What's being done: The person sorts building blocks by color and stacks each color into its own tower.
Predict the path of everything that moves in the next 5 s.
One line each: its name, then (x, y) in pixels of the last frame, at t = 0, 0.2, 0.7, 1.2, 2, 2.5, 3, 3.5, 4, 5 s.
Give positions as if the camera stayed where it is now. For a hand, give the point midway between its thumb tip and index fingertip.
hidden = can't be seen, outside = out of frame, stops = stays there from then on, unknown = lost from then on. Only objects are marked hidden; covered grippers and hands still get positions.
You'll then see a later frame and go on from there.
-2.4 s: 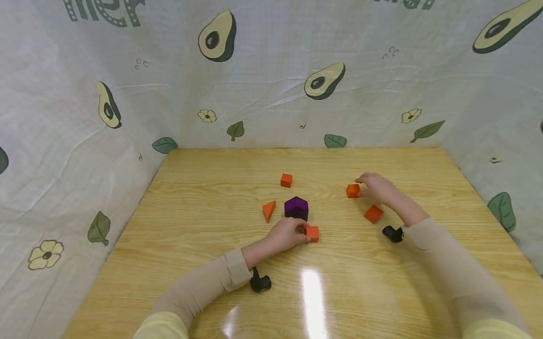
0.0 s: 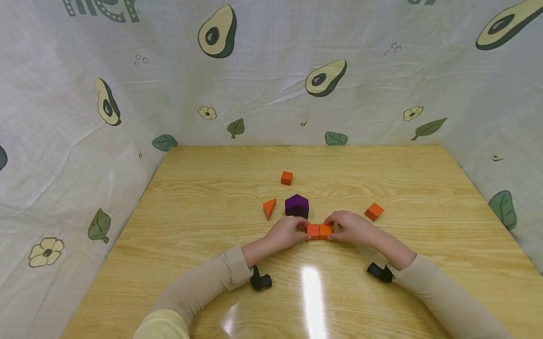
orange cube: (374, 212) (374, 212) (374, 212) (374, 212) (374, 212) (373, 211) (373, 211) (366, 211) (351, 215) (328, 226)
right hand: (331, 235) (330, 235) (330, 234) (330, 234) (369, 208) (382, 212) (380, 212) (374, 211) (360, 216) (334, 228)

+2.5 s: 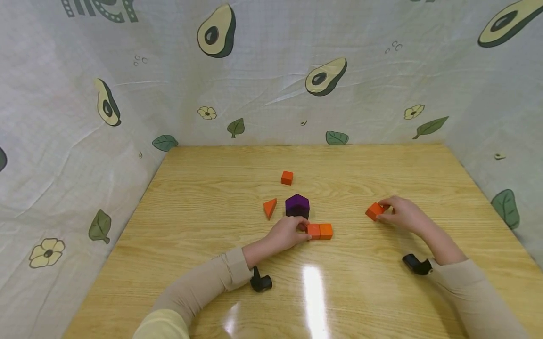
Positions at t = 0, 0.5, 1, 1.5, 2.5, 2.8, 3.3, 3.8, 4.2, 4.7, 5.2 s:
orange cube: (374, 211) (373, 211) (367, 211) (351, 214) (328, 226) stops
right hand: (383, 212) (381, 212) (375, 211) (360, 216) (335, 228) (334, 228) (335, 229) (333, 232) stops

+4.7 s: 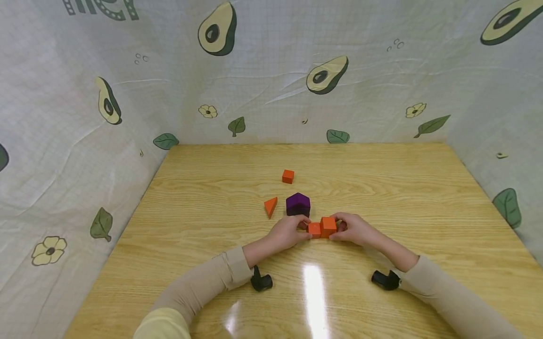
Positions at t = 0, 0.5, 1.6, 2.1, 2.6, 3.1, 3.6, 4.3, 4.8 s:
orange cube: (288, 176) (288, 176) (288, 176) (288, 176) (289, 176) (287, 174) (279, 169) (276, 175) (286, 193)
left hand: (314, 232) (314, 233) (281, 173) (288, 173) (290, 174) (288, 174) (281, 168) (277, 176) (288, 196)

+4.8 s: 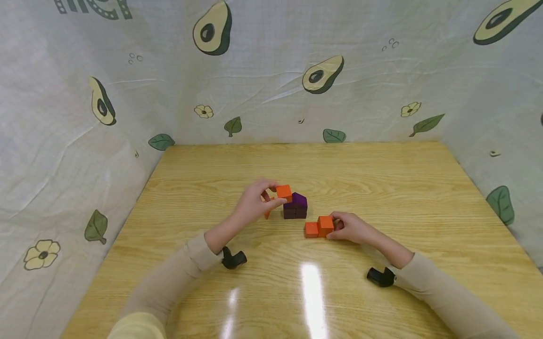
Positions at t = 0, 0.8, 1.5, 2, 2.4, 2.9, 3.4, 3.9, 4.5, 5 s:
orange cube: (283, 193) (308, 221) (313, 224) stops
left hand: (285, 196) (309, 224) (314, 225) (315, 226) (315, 226) (313, 227) (312, 227) (312, 227) (312, 227) (294, 206)

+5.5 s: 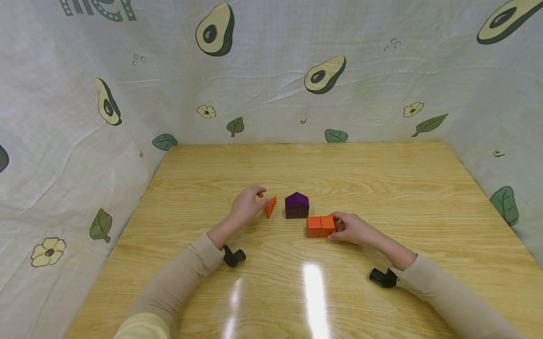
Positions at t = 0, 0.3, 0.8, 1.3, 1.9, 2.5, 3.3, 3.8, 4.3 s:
orange triangular block: (270, 206) (271, 206) (273, 206) (270, 206) (268, 204) (280, 199) (310, 212) (316, 216) (322, 219)
left hand: (269, 196) (268, 203) (273, 210) (269, 209) (268, 207) (281, 202) (314, 215) (320, 219) (324, 222)

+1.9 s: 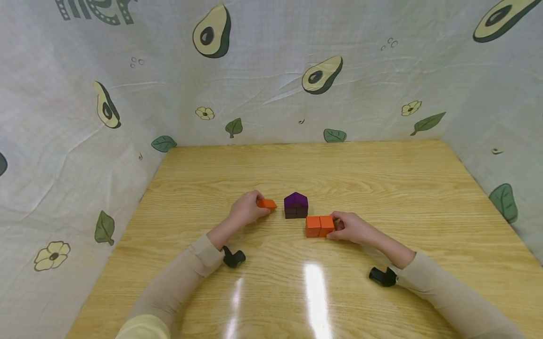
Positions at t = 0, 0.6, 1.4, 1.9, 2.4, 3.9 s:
orange triangular block: (267, 204) (279, 199) (309, 212) (315, 216) (321, 219) (321, 220)
left hand: (267, 207) (280, 203) (312, 215) (319, 219) (323, 222) (327, 222)

